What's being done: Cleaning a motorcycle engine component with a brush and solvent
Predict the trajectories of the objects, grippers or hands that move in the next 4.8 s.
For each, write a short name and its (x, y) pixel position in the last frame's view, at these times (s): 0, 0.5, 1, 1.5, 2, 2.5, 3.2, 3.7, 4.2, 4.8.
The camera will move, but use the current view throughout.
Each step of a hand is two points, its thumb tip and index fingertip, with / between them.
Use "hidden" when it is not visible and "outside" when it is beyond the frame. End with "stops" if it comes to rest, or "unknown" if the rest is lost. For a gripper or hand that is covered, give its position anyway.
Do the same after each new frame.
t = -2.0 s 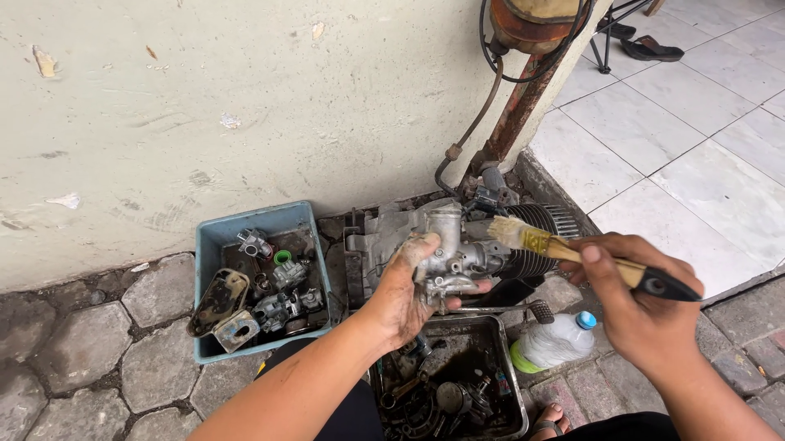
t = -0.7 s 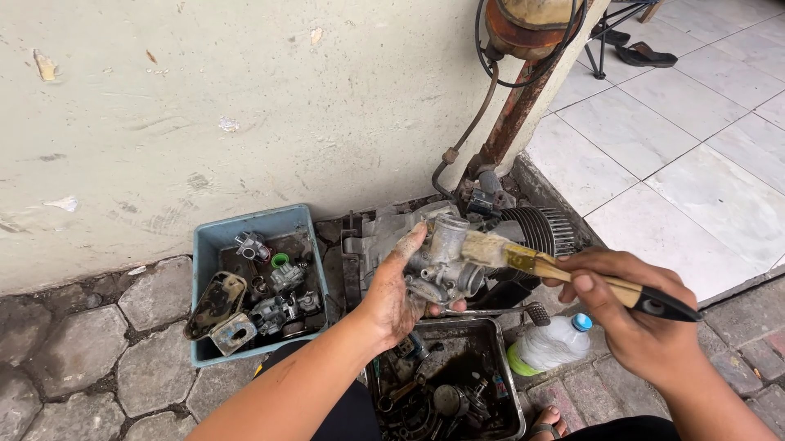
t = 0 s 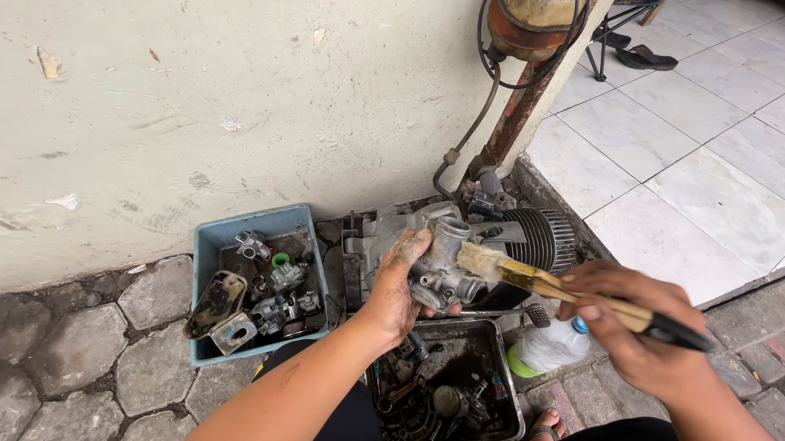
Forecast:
silver metal carburetor body: (444, 267) (441, 267) (442, 268) (444, 267) (445, 267) (449, 269) (455, 275) (469, 292) (488, 311) (466, 281)
wooden paintbrush with black handle tip: (579, 295) (587, 306) (579, 296) (574, 289) (579, 291) (586, 290) (590, 289) (577, 287) (550, 292) (608, 276)
left hand: (427, 236)/(444, 242) (424, 240)/(437, 248) (425, 239)/(440, 246) (428, 239)/(439, 247) (430, 240)/(440, 248) (432, 243)/(445, 242) (438, 245)/(468, 255) (473, 289)/(473, 261) (512, 348)/(519, 303) (455, 283)/(483, 263)
right hand: (582, 319)/(576, 295) (592, 313)/(584, 294) (581, 307)/(572, 288) (571, 299)/(564, 279) (575, 292)/(570, 279) (584, 289)/(575, 277) (596, 290)/(579, 281) (579, 288)/(566, 278) (547, 293)/(535, 306) (637, 273)/(616, 264)

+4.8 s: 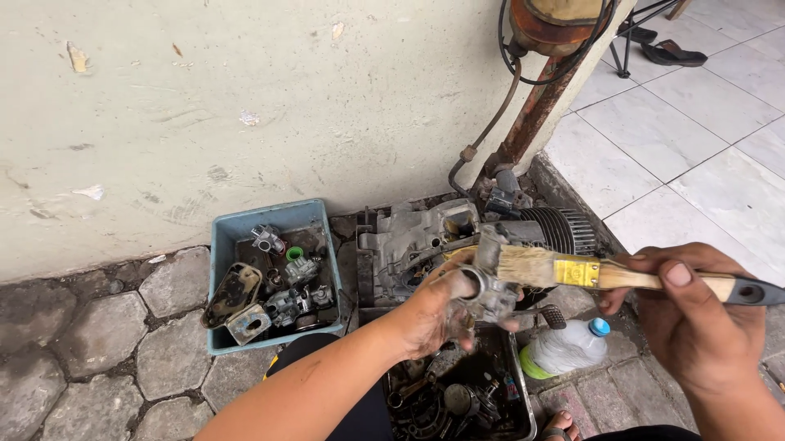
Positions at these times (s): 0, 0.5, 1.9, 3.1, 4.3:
silver metal carburetor body: (485, 279) (478, 270) (467, 273) (483, 285) (481, 274)
wooden paintbrush with black handle tip: (635, 278) (629, 281) (594, 313) (621, 303) (650, 286)
left hand: (474, 280)/(502, 261) (456, 269)/(496, 255) (477, 316)/(464, 233) (480, 333)/(480, 250) (488, 320)/(469, 240)
right hand: (667, 276)/(645, 266) (631, 282)/(615, 266) (588, 319)/(576, 299) (612, 289)/(598, 294) (664, 281)/(643, 276)

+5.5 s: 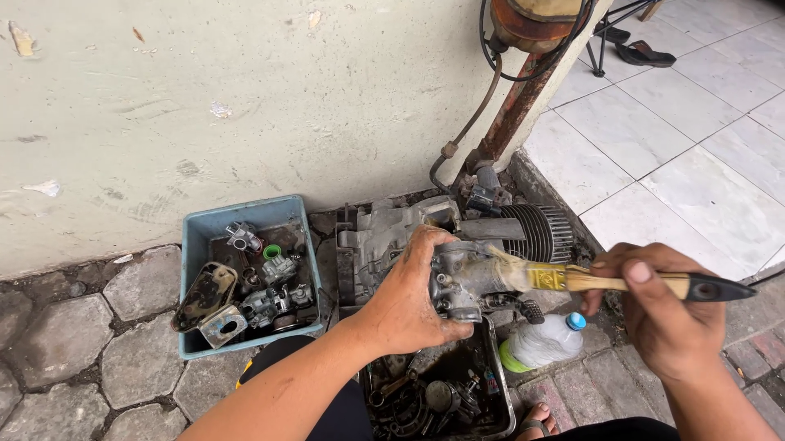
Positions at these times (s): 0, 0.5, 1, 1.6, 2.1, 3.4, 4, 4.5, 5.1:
silver metal carburetor body: (464, 281) (463, 284) (466, 293) (476, 302) (471, 290) (468, 285) stops
wooden paintbrush with black handle tip: (619, 282) (635, 281) (633, 295) (597, 304) (607, 297) (579, 285) (580, 280) (620, 273) (629, 270)
left hand: (470, 329)/(455, 243) (469, 331)/(457, 246) (460, 340)/(463, 254) (477, 354)/(469, 261) (472, 339)/(460, 250) (469, 333)/(455, 246) (468, 332)/(454, 247) (472, 331)/(453, 247) (470, 328)/(450, 242)
right hand: (629, 274)/(611, 281) (677, 264)/(645, 273) (644, 289)/(619, 294) (571, 305)/(553, 309) (600, 284)/(584, 286) (568, 282)/(544, 282) (566, 284)/(541, 279) (622, 255)/(599, 264) (637, 252)/(624, 265)

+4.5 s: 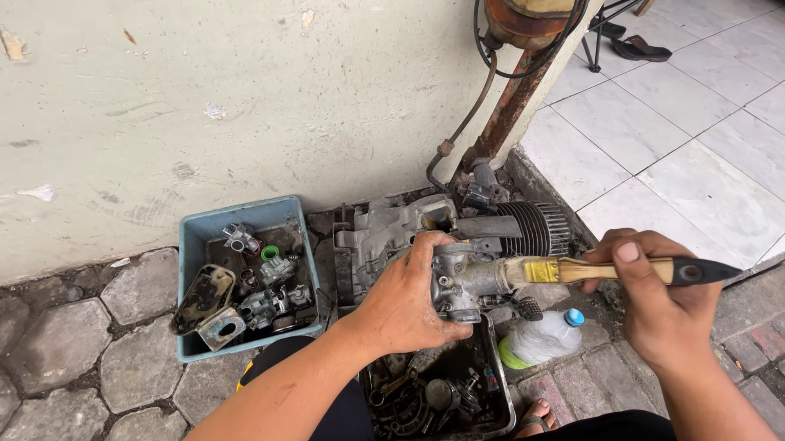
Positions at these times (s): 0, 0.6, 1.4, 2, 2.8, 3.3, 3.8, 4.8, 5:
silver metal carburetor body: (466, 281) (465, 278) (460, 277) (444, 249) (427, 251) (439, 246) (430, 242) (435, 232) (430, 230)
wooden paintbrush with black handle tip: (616, 271) (624, 268) (562, 287) (584, 298) (562, 279) (565, 304) (581, 294) (592, 298) (550, 304)
left hand: (469, 330)/(449, 247) (467, 327)/(446, 242) (465, 322)/(440, 238) (447, 268)/(425, 237) (418, 250)/(429, 240) (431, 269)/(432, 232) (425, 249)/(424, 235) (450, 256)/(431, 229) (450, 248)/(399, 219)
right hand: (617, 253)/(595, 262) (633, 249)/(619, 262) (556, 285)/(541, 277) (584, 311)/(575, 298) (564, 284)/(544, 264) (557, 304)/(542, 289) (596, 294)/(574, 286) (594, 292)/(578, 285) (543, 318)/(529, 294)

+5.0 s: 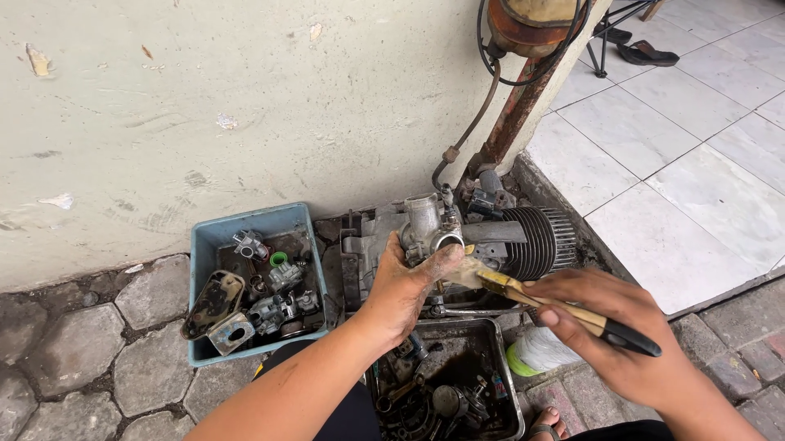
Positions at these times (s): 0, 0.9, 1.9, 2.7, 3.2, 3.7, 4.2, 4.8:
silver metal carburetor body: (433, 235) (451, 260) (469, 295) (468, 290) (466, 288) (468, 288) (470, 288) (456, 260)
wooden paintbrush with black handle tip: (552, 307) (574, 290) (601, 290) (603, 264) (600, 264) (594, 264) (628, 285) (606, 322)
left hand: (453, 252)/(403, 225) (464, 307)/(433, 234) (449, 336)/(463, 280) (466, 340)/(453, 261) (467, 333)/(456, 256) (470, 336)/(457, 259) (473, 341)/(461, 255) (482, 297)/(453, 240)
right hand: (544, 321)/(530, 297) (566, 296)/(561, 277) (597, 280)/(573, 282) (628, 267)/(586, 252) (627, 266)/(586, 252) (617, 271)/(576, 250) (651, 289)/(623, 282) (607, 318)/(598, 308)

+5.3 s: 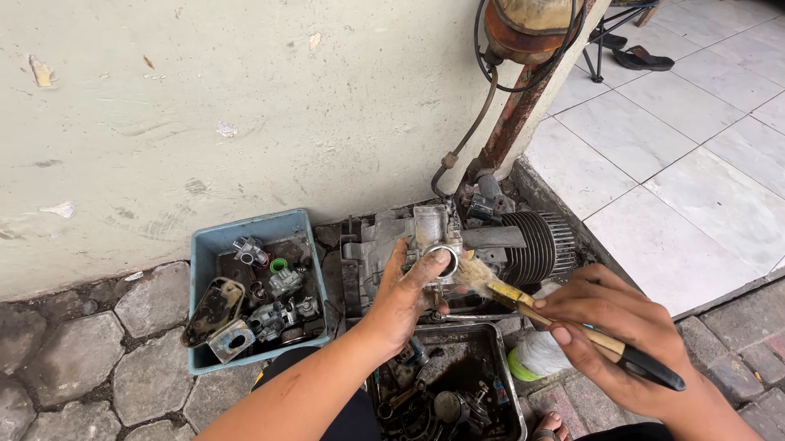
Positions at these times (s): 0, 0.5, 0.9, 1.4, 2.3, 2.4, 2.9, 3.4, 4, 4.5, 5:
silver metal carburetor body: (435, 251) (430, 245) (420, 244) (417, 242) (433, 259) (437, 261) (440, 266) (442, 264) (441, 268) (468, 286) (462, 277)
wooden paintbrush with black handle tip: (567, 325) (562, 318) (566, 309) (563, 310) (581, 290) (590, 288) (586, 291) (587, 305) (576, 303) (618, 286) (573, 311)
left hand: (443, 258)/(428, 227) (430, 250)/(440, 233) (401, 248)/(447, 247) (398, 249)/(448, 253) (408, 251)/(462, 245) (416, 257)/(468, 246) (421, 258)/(464, 248) (423, 261)/(444, 266) (427, 263)/(450, 275) (485, 339)/(460, 241) (477, 323)/(451, 236)
right hand: (558, 333)/(539, 312) (565, 318)/(548, 303) (574, 320)/(550, 299) (575, 321)/(556, 301) (595, 290)/(576, 277) (597, 290)/(580, 277) (580, 289)/(566, 277) (578, 303)/(564, 292) (587, 313)/(563, 290) (632, 283)/(613, 270) (570, 311)/(554, 303)

